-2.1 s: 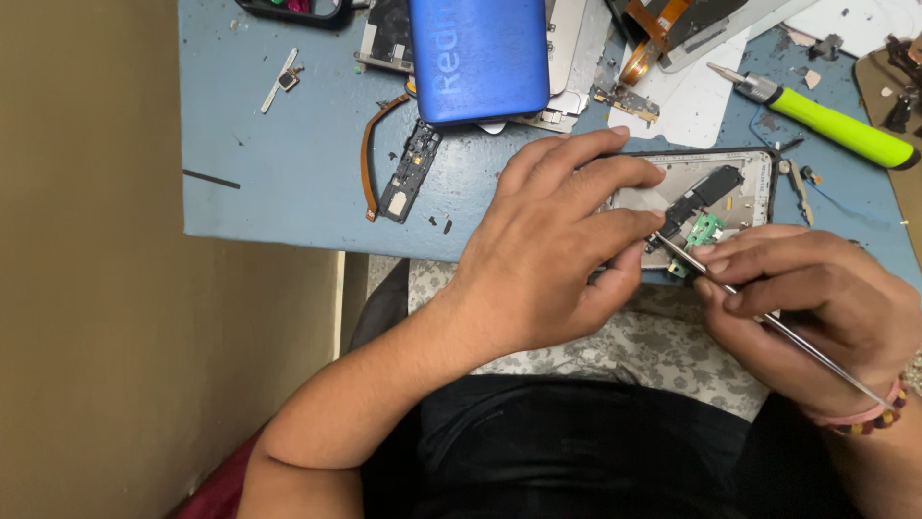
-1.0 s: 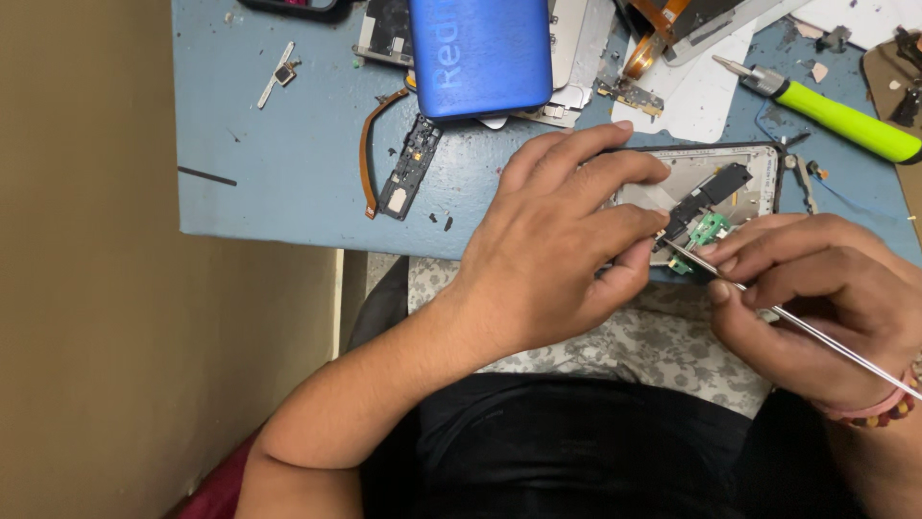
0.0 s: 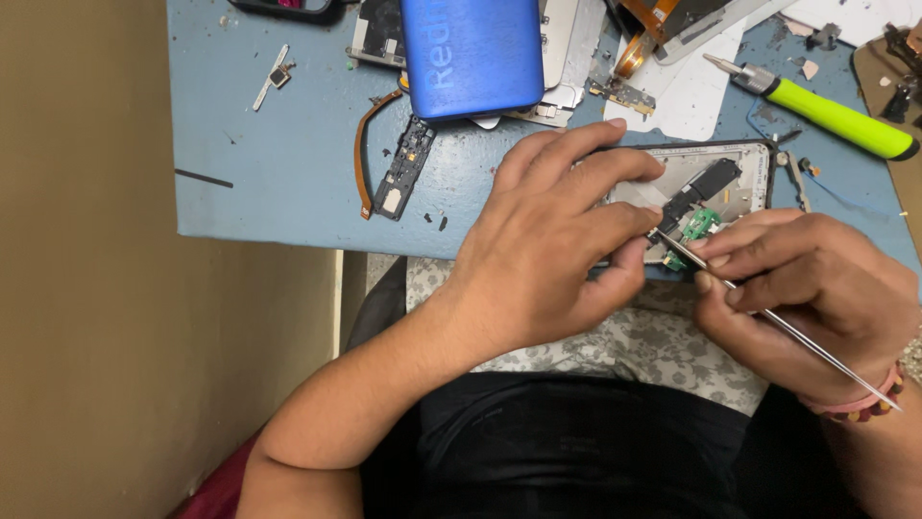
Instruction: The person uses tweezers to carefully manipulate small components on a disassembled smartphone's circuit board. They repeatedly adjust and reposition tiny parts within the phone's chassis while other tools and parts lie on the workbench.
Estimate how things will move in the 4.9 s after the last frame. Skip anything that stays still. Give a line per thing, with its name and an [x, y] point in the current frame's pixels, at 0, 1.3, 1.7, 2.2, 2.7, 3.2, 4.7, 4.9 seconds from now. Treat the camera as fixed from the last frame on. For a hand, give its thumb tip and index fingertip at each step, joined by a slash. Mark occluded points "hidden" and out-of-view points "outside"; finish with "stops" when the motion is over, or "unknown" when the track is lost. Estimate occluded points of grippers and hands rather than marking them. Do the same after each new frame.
metal tweezers: [775, 319] [744, 336] [731, 333] [770, 332] [774, 331] [774, 329] [744, 330] [743, 330]
right hand: [694, 279]/[743, 301] [667, 294]/[713, 311] [666, 277]/[713, 309] [691, 280]/[739, 306] [688, 279]/[741, 303] [691, 277]/[739, 303] [675, 278]/[714, 296] [672, 280]/[713, 299]

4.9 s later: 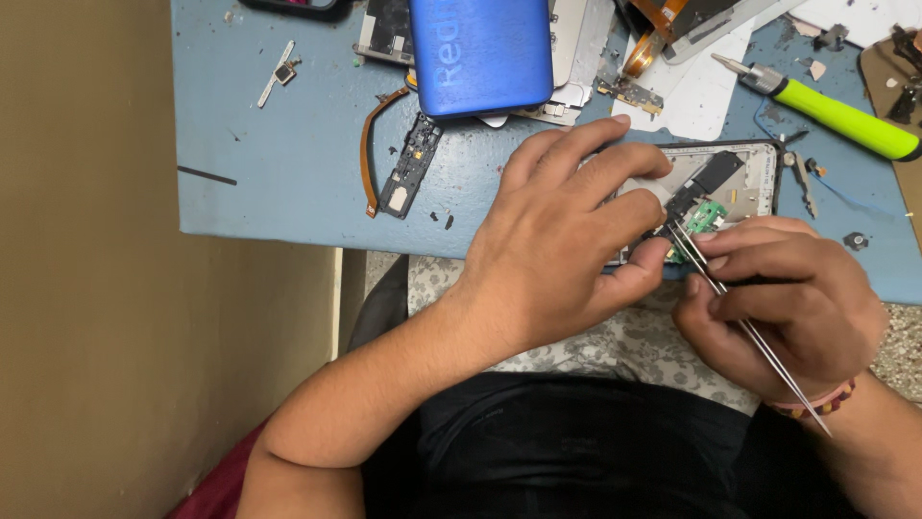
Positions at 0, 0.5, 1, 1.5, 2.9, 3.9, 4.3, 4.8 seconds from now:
metal tweezers: [751, 329] [740, 329] [743, 328] [754, 331] [787, 326] [835, 235] [811, 274] [817, 276]
left hand: [657, 252]/[643, 225] [657, 253]/[638, 231] [656, 252]/[638, 232] [656, 252]/[637, 229] [652, 255]/[638, 224] [649, 252]/[660, 201] stops
right hand: [679, 278]/[721, 297] [677, 274]/[713, 298] [682, 274]/[717, 299] [689, 275]/[728, 299] [709, 268]/[762, 272] [790, 248]/[779, 224] [759, 263]/[765, 253] [746, 274]/[812, 248]

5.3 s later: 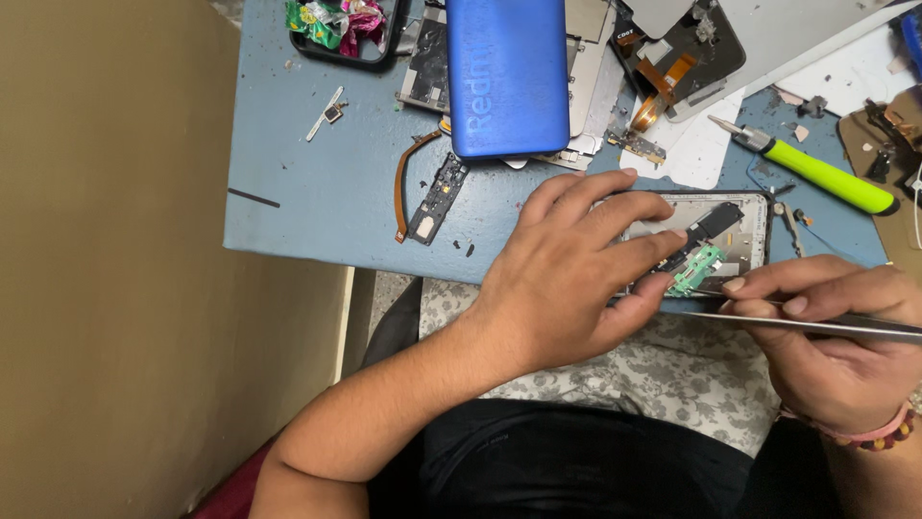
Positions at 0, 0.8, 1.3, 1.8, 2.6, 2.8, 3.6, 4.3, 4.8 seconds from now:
metal tweezers: [810, 320] [810, 321] [809, 322] [807, 321] [803, 319] [802, 317] [818, 308] [822, 303] [806, 287]
right hand: [752, 306]/[810, 297] [745, 306]/[797, 299] [746, 305]/[794, 301] [742, 307]/[789, 302] [742, 303]/[787, 296] [745, 302]/[788, 295] [770, 295]/[802, 280] [776, 289]/[812, 274] [763, 281]/[821, 261]

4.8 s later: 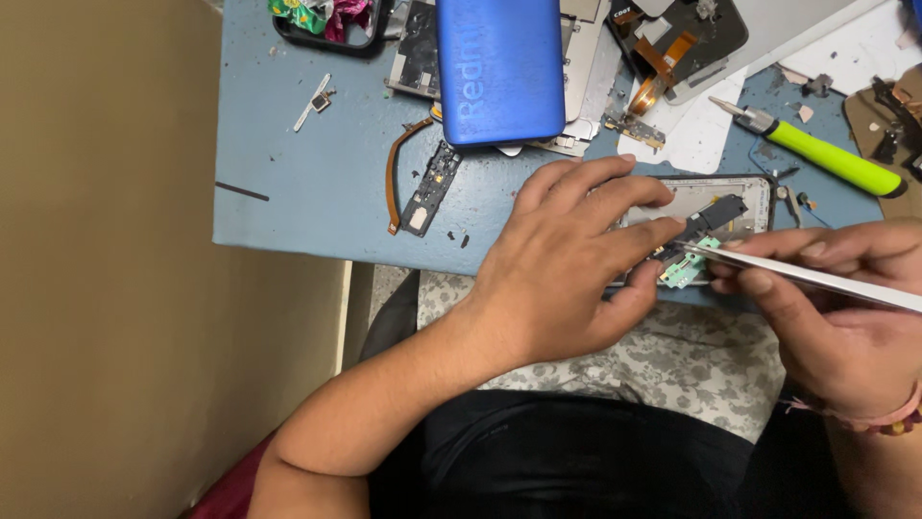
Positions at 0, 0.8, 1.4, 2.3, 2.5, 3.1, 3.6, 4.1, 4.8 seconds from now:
metal tweezers: [807, 275] [814, 283] [810, 280] [810, 277] [809, 276] [811, 273] [810, 287] [789, 340] [813, 342]
right hand: [763, 270]/[823, 249] [755, 270]/[807, 260] [750, 271]/[807, 252] [748, 272]/[798, 249] [745, 274]/[801, 250] [753, 266]/[810, 244] [737, 275]/[798, 256] [711, 299]/[766, 300] [727, 294]/[765, 299]

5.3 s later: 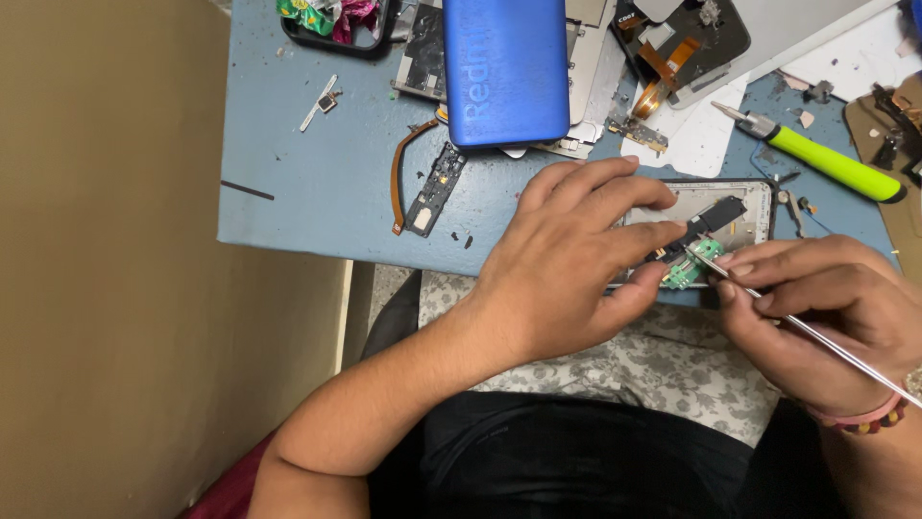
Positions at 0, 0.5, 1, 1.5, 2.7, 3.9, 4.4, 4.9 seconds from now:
metal tweezers: [804, 327] [804, 327] [810, 325] [808, 327] [808, 332] [813, 309] stops

